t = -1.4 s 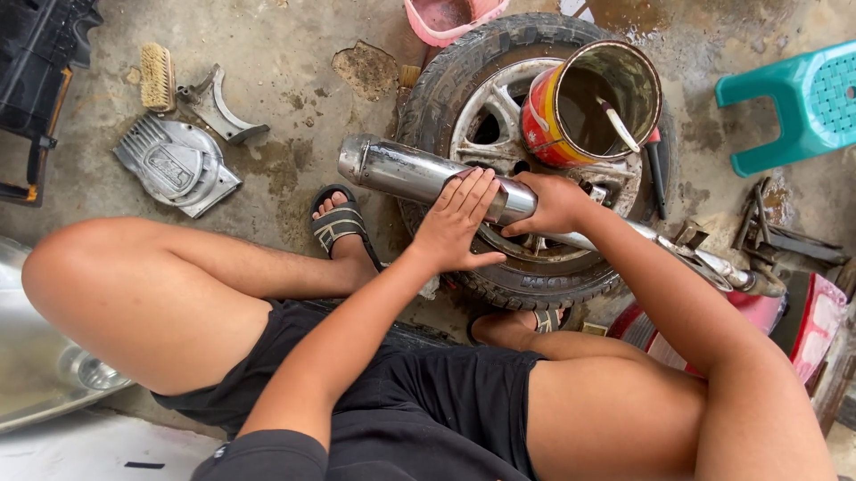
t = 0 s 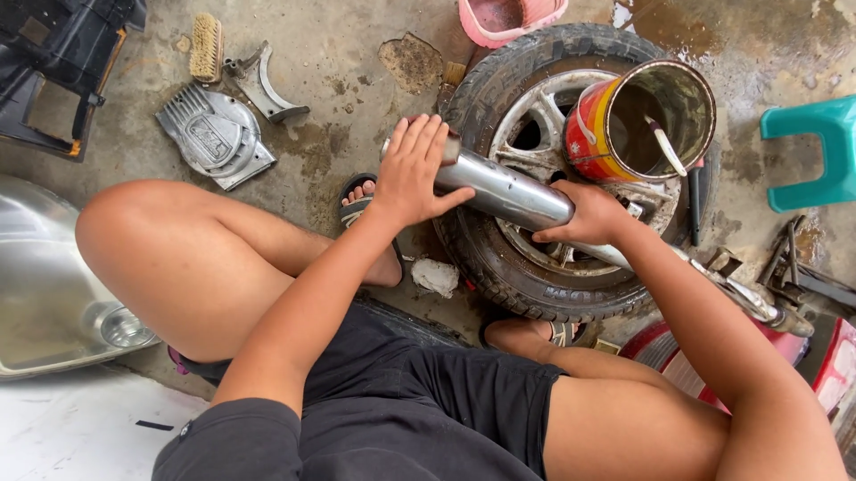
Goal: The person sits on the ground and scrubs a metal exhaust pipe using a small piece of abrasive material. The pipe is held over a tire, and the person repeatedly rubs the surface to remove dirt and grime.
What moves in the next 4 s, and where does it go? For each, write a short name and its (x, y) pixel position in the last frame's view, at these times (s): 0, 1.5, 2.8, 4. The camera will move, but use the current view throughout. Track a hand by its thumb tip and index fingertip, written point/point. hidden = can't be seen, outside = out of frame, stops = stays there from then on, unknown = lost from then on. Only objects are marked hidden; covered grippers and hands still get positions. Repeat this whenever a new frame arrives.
small reddish-brown abrasive pad: (433, 146) (429, 149) (412, 141) (405, 148)
left hand: (478, 199)/(449, 129) (465, 210)/(442, 134) (454, 206)/(425, 131) (442, 205)/(419, 135)
right hand: (534, 242)/(546, 198) (520, 239)/(525, 182) (508, 228)/(508, 170) (504, 229)/(505, 169)

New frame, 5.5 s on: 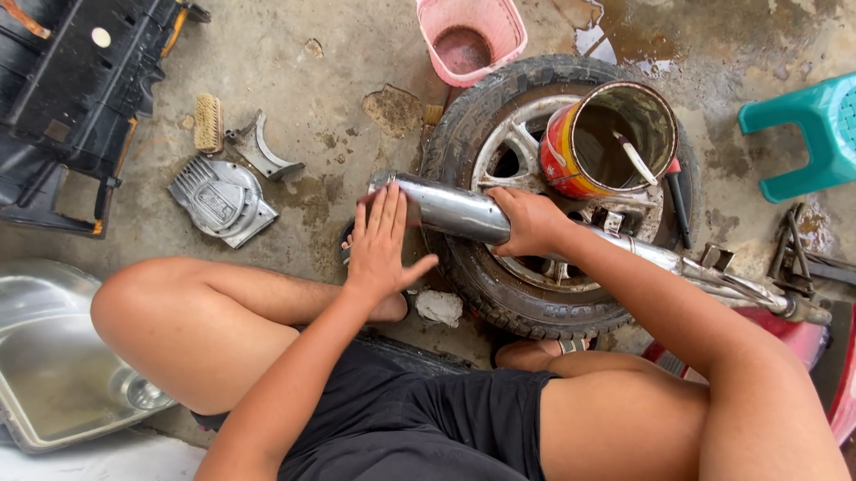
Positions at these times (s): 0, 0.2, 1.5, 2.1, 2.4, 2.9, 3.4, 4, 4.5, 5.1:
small reddish-brown abrasive pad: (396, 208) (396, 206) (399, 217) (401, 219) (404, 188) (410, 185) (404, 184) (407, 196) (404, 210) (406, 208)
left hand: (438, 261)/(403, 195) (437, 250)/(403, 192) (442, 268)/(409, 208) (441, 268)/(413, 213) (452, 239)/(415, 177) (456, 236)/(422, 173) (451, 234)/(414, 175) (445, 233)/(418, 185) (444, 252)/(413, 196) (447, 258)/(413, 197)

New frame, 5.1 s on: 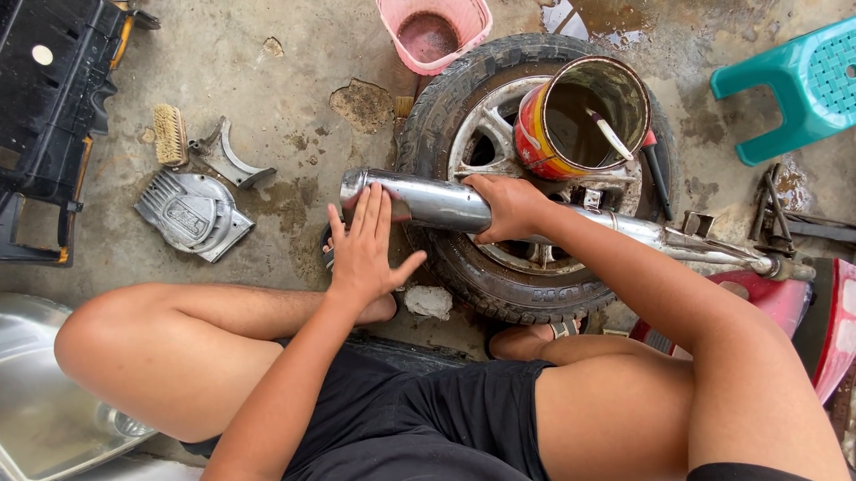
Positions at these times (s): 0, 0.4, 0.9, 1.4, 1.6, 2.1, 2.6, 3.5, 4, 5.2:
small reddish-brown abrasive pad: (381, 206) (388, 202) (386, 184) (387, 181) (390, 201) (392, 216) (387, 169) (390, 176) (382, 183) (389, 186)
left hand: (428, 253)/(388, 193) (437, 248)/(394, 187) (435, 238)/(393, 177) (440, 236)/(392, 174) (442, 254)/(396, 189) (435, 274)/(397, 208) (435, 214)/(394, 156) (434, 221)/(393, 166) (424, 230)/(391, 176) (430, 234)/(394, 180)

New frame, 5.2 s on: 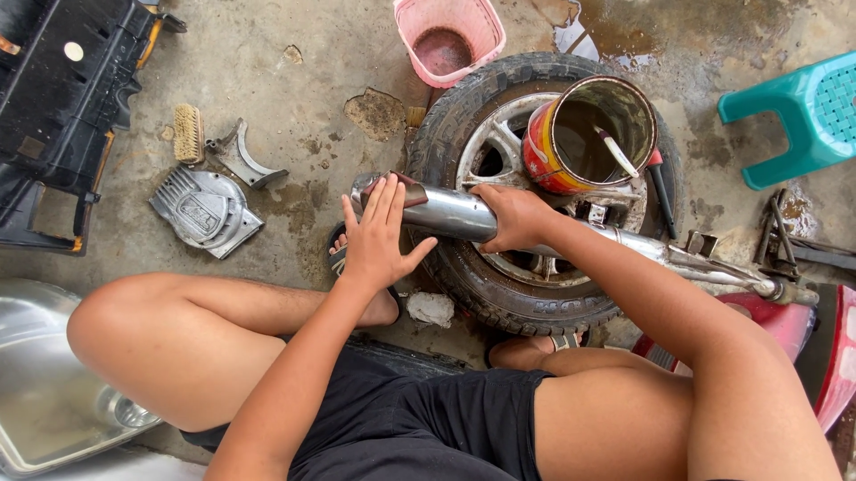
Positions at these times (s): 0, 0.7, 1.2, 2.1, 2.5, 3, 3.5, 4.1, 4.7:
chrome exhaust pipe: (572, 234) (555, 231) (557, 231) (555, 230) (555, 232) (552, 226) (552, 233) stops
small reddish-brown abrasive pad: (399, 191) (393, 203) (379, 188) (386, 183) (415, 188) (461, 194) (395, 193) (377, 199) (375, 201)
left hand: (437, 239)/(404, 186) (430, 254)/(397, 199) (378, 195)/(378, 192) (394, 176)/(374, 167) (434, 188)/(438, 177) (476, 193)/(474, 194) (400, 188)/(403, 175) (378, 184)/(373, 165) (377, 186)/(373, 169)

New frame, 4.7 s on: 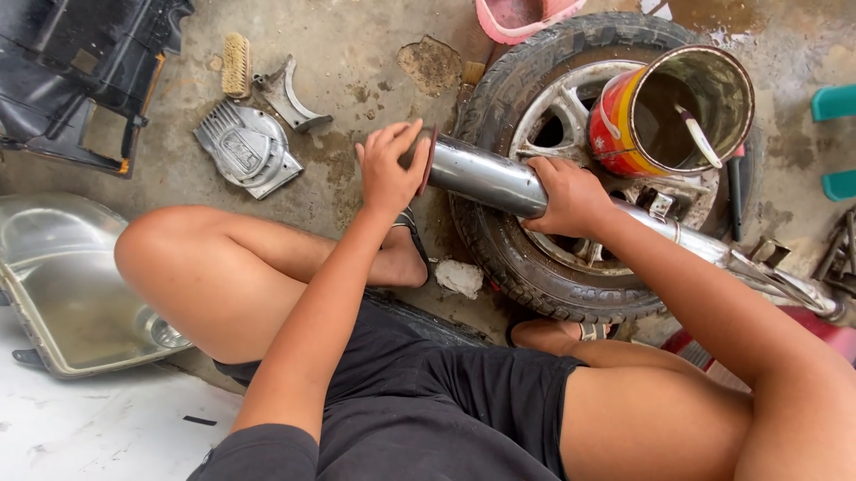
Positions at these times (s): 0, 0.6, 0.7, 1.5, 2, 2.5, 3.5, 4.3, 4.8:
small reddish-brown abrasive pad: (421, 158) (421, 154) (426, 147) (425, 140) (427, 132) (431, 126) (425, 137) stops
left hand: (426, 142)/(423, 123) (426, 145)/(426, 127) (432, 127)/(428, 113) (432, 121)/(434, 114) (432, 112)/(435, 111) (437, 103)/(437, 105) (430, 113)/(432, 110) (428, 127)/(428, 125) (430, 127)/(432, 124)

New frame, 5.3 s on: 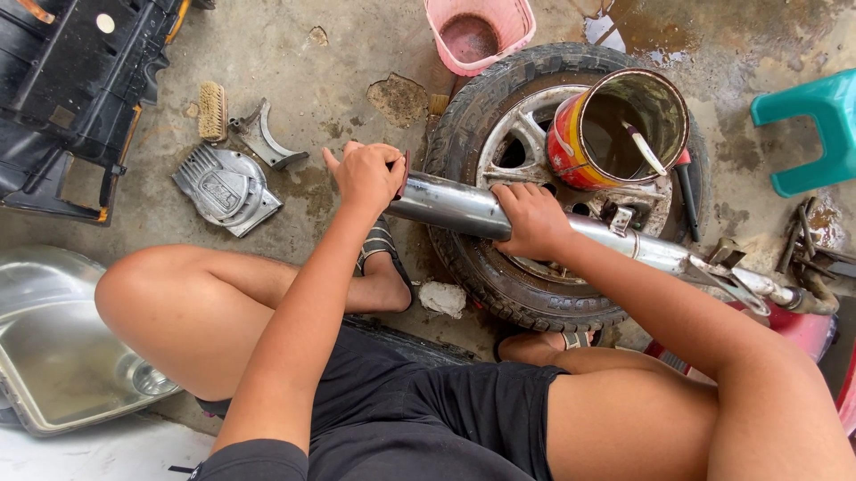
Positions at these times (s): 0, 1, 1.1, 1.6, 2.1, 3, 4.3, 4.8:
chrome exhaust pipe: (578, 234) (577, 237) (575, 237) (578, 237) (576, 238) (577, 238) (595, 240) (598, 237)
small reddish-brown abrasive pad: (400, 172) (396, 193) (395, 195) (394, 186) (396, 182) (395, 189) (437, 172) (481, 188)
left hand: (398, 156)/(403, 159) (396, 174)/(397, 185) (395, 178)/(398, 182) (394, 172)/(395, 180) (391, 168)/(391, 188) (408, 190)/(399, 194) (443, 210)/(465, 178) (525, 270)/(506, 192)
right hand: (496, 246)/(493, 190) (498, 251)/(491, 196) (498, 252)/(492, 197) (499, 256)/(492, 200) (498, 256)/(492, 200) (498, 256)/(491, 201) (501, 240)/(506, 191) (496, 240)/(511, 185)

